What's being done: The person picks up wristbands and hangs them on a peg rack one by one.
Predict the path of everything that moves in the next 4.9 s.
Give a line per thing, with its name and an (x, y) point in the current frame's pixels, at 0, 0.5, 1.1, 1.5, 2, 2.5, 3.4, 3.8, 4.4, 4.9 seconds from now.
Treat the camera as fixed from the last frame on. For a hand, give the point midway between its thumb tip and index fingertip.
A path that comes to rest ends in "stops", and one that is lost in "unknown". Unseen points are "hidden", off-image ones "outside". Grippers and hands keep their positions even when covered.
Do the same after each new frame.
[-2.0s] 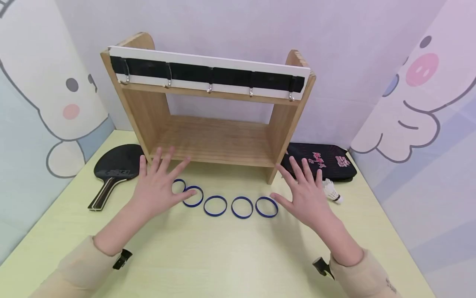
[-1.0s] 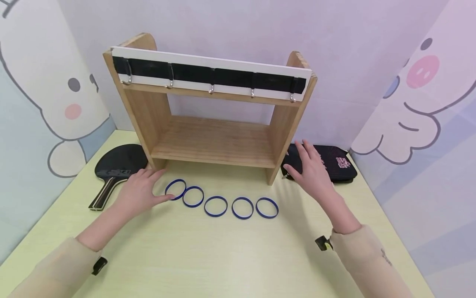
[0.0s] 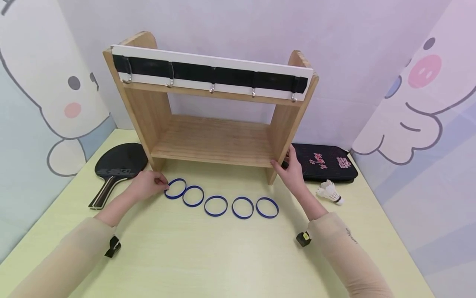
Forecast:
blue wristband: (176, 189) (174, 189) (168, 182) (166, 164) (153, 136) (131, 90) (134, 94) stops
left hand: (164, 188) (162, 187) (159, 176) (154, 156) (137, 124) (108, 74) (114, 83) (133, 102) (176, 152) (188, 184)

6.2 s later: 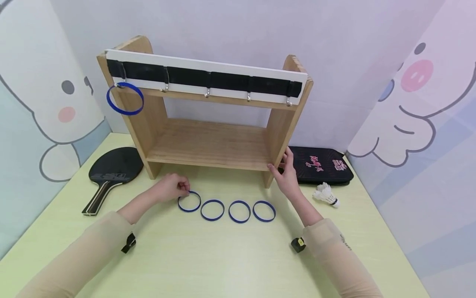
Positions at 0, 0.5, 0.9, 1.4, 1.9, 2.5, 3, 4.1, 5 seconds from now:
blue wristband: (190, 201) (187, 199) (189, 192) (185, 173) (188, 149) (170, 106) (165, 101) (170, 102) (170, 102)
left hand: (186, 195) (186, 191) (187, 184) (179, 164) (170, 142) (145, 102) (142, 99) (178, 143) (209, 193)

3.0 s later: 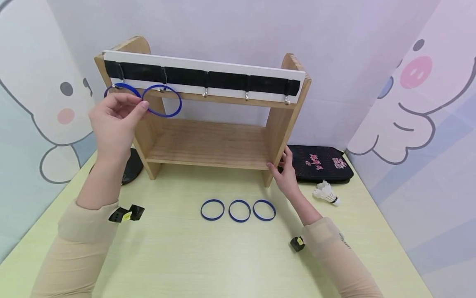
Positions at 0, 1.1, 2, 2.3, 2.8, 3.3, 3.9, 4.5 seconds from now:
blue wristband: (213, 209) (213, 209) (213, 209) (213, 209) (213, 210) (211, 212) (209, 201) (209, 185)
left hand: (140, 100) (177, 143) (208, 193) (211, 198) (211, 205) (208, 205) (208, 192) (205, 176)

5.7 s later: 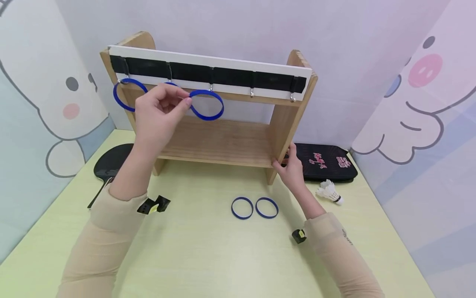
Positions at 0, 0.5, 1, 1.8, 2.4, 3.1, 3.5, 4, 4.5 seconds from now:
left hand: (187, 96) (191, 95) (194, 99) (230, 156) (237, 184) (238, 196) (236, 203) (236, 203) (237, 199)

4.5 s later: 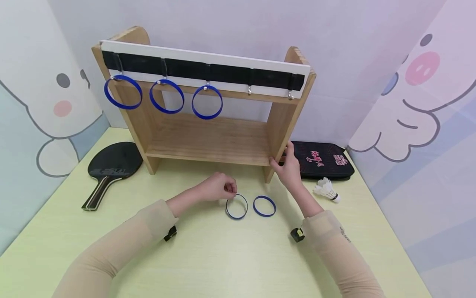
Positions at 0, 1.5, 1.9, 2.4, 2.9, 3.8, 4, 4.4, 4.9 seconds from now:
blue wristband: (237, 206) (239, 155) (247, 120) (249, 104) stops
left hand: (234, 198) (230, 145) (230, 110) (232, 101) (230, 109) (246, 177) (248, 189) (250, 204) (256, 211)

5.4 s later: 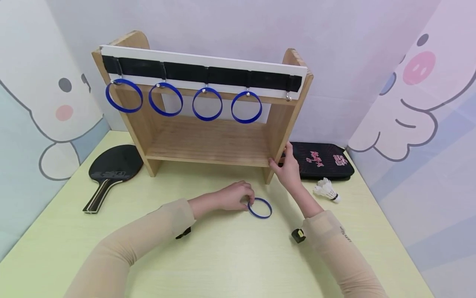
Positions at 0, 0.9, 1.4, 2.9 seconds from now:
blue wristband: (260, 208) (256, 197) (259, 188) (283, 107)
left hand: (250, 211) (247, 199) (248, 186) (270, 114)

